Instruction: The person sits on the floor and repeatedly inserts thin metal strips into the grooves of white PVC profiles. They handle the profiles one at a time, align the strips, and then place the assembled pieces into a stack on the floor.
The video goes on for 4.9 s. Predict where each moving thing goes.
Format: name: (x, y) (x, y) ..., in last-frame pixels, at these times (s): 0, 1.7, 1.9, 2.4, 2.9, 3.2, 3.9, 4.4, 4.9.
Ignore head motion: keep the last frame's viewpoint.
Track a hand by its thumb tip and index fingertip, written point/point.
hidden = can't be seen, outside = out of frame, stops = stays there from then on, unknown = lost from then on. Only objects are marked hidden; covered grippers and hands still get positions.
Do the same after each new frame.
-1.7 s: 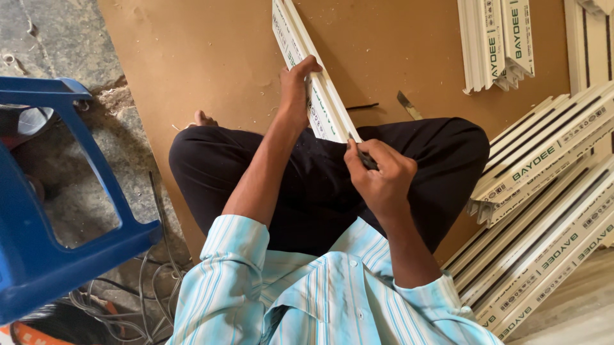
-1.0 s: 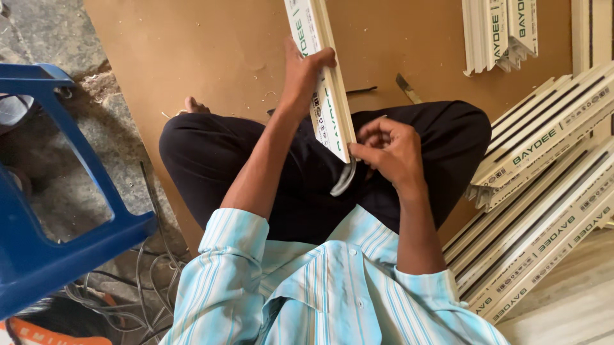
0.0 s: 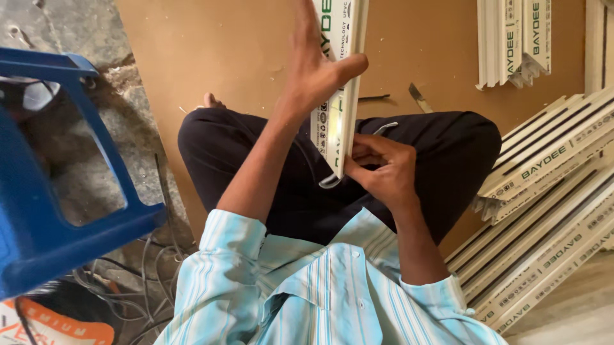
white PVC profile: (340, 58) (508, 12) outside outside outside outside outside outside outside
thin dark strip: (336, 179) (384, 197) (387, 173) (406, 133) (406, 147) (384, 159) (416, 121) (425, 173) (420, 133)
left hand: (356, 58)/outside outside outside outside outside outside outside outside outside
right hand: (343, 156)/(347, 135) (431, 116)/(477, 54) (426, 103)/(466, 29) (430, 82)/(455, 11) (443, 62)/(463, 5) (435, 41)/(447, 7) (399, 142)/(442, 70) (432, 126)/(440, 117) (428, 130)/(443, 135)

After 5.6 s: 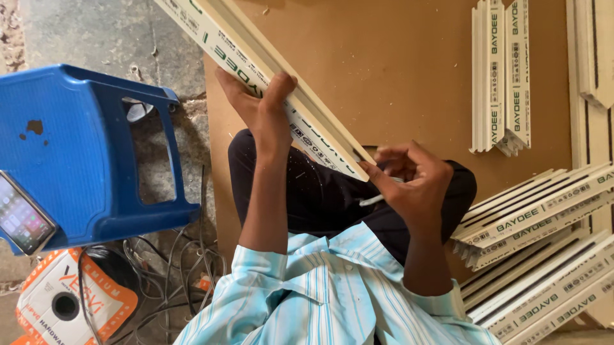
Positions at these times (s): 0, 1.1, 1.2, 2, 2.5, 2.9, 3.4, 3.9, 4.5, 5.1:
white PVC profile: (251, 59) (301, 78) (293, 78) (249, 83) (246, 80) (244, 78) (244, 79) (243, 81) (269, 96) (302, 84)
thin dark strip: (386, 192) (344, 219) (342, 221) (350, 206) (347, 191) (346, 190) (343, 186) (338, 178) (331, 174) (334, 134)
left hand: (286, 77)/(241, 49) (324, 88)/(287, 57) (316, 92)/(280, 60) (273, 93)/(228, 59) (270, 94)/(222, 58) (269, 94)/(225, 56) (271, 95)/(231, 57) (273, 102)/(226, 64) (299, 108)/(257, 71) (329, 94)/(294, 77)
right hand: (368, 160)/(378, 152) (339, 133)/(343, 121) (338, 138)/(341, 124) (351, 200)/(354, 178) (355, 194)/(355, 196) (357, 195)/(361, 201) (358, 193)/(365, 199) (347, 189)/(357, 181) (340, 189)/(342, 170) (331, 111)/(336, 104)

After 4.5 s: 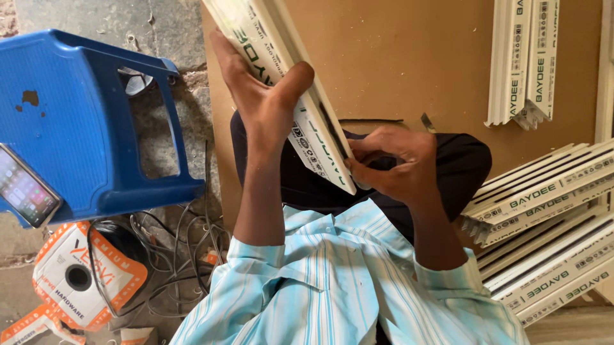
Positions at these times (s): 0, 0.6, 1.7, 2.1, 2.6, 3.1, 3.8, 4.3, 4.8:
white PVC profile: (269, 53) (306, 39) (320, 72) (270, 62) (262, 68) (268, 68) (267, 67) (273, 71) (278, 74)
thin dark strip: (338, 142) (341, 98) (337, 95) (301, 85) (294, 90) (299, 94) (298, 95) (301, 96) (305, 99)
left hand: (302, 66)/(255, 24) (336, 49)/(297, 32) (305, 36)/(302, 45) (239, 30)/(242, 33) (227, 38)/(236, 46) (231, 36)/(242, 36) (232, 38)/(237, 30) (242, 41)/(238, 19) (246, 45)/(258, 33)
right hand: (347, 159)/(349, 138) (338, 72)/(343, 64) (342, 127)/(345, 107) (352, 176)/(360, 156) (355, 174)/(358, 170) (361, 176)/(367, 185) (357, 182)/(362, 183) (348, 172)/(354, 159) (363, 164)/(362, 157)

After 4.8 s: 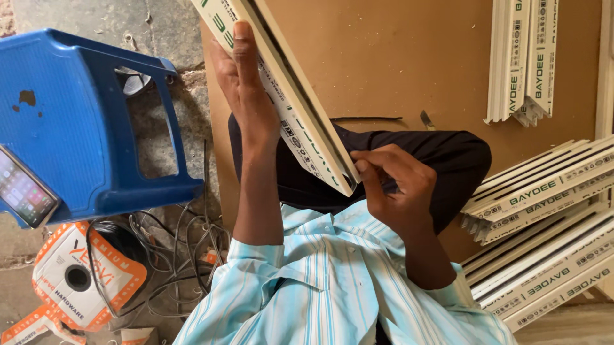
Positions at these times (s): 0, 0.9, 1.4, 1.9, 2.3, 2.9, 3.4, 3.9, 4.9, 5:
white PVC profile: (274, 71) (376, 91) (361, 74) (344, 75) (327, 81) (313, 87) (313, 83) (314, 86) (317, 99) (317, 98)
thin dark strip: (302, 96) (331, 187) (335, 163) (333, 159) hidden hidden hidden hidden hidden hidden
left hand: (241, 41)/(255, 29) (405, 22)/outside (393, 17)/(371, 25) (338, 93)/(328, 107) (312, 153)/(310, 147) (289, 158)/(293, 158) (288, 149)/(295, 158) (296, 157)/(298, 163) (282, 173)/(284, 163) (282, 173)/(284, 161)
right hand: (361, 161)/(360, 154) (348, 167)/(355, 151) (352, 141)/(348, 138) (348, 140)/(341, 144) (330, 142)/(323, 147) (304, 144)/(300, 151) (307, 133)/(302, 144) (306, 145)/(305, 152) (311, 144)/(303, 132) (312, 143)/(306, 134)

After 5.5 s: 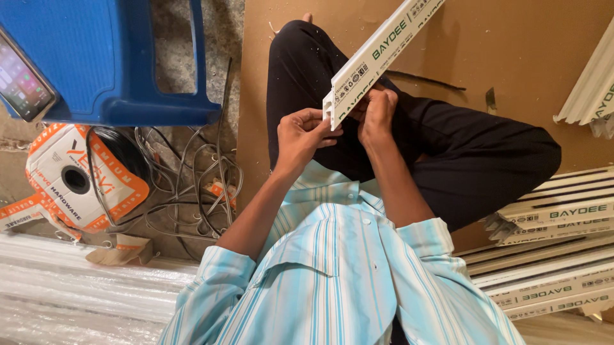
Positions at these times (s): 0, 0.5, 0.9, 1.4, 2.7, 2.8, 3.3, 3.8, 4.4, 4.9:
white PVC profile: (391, 43) (390, 39) (394, 40) (391, 37) (372, 49) (370, 50) (391, 50) (443, 57) (423, 7) outside
left hand: (329, 117)/(332, 115) (323, 111)/(333, 114) (345, 104)/(339, 111) (344, 105)/(341, 114) (332, 102)/(345, 118) (332, 105)/(345, 121) (353, 113)/(358, 142) (400, 107)/(392, 106) (420, 45)/(428, 46) (428, 16)/(438, 22)
right hand: (365, 93)/(356, 90) (354, 99)/(355, 79) (362, 102)/(358, 81) (367, 91)/(357, 81) (375, 73)/(361, 82) (374, 77)/(359, 85) (378, 89)/(371, 87) (404, 116)/(431, 97) (445, 90)/(449, 79) (454, 83)/(473, 68)

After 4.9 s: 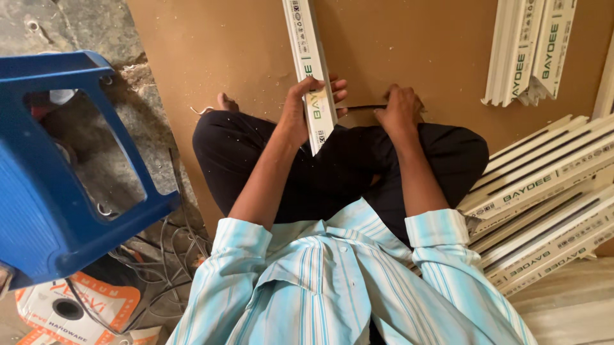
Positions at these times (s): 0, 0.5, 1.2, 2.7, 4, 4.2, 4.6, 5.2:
white PVC profile: (309, 62) (305, 56) (311, 61) (321, 66) (325, 76) stops
thin dark strip: (355, 107) (347, 88) (344, 121) (362, 206) (367, 206) (367, 199) (366, 200) (359, 206)
left hand: (318, 83)/(334, 76) (314, 84)/(330, 78) (319, 103)/(338, 98) (343, 100)/(347, 103) (340, 105)/(350, 99) stops
right hand: (376, 108)/(388, 92) (367, 112)/(370, 104) (350, 141)/(347, 129) (370, 171)/(354, 171) (352, 176)/(351, 168) (350, 176)/(351, 167) (349, 173)/(355, 168) (347, 169)/(340, 170)

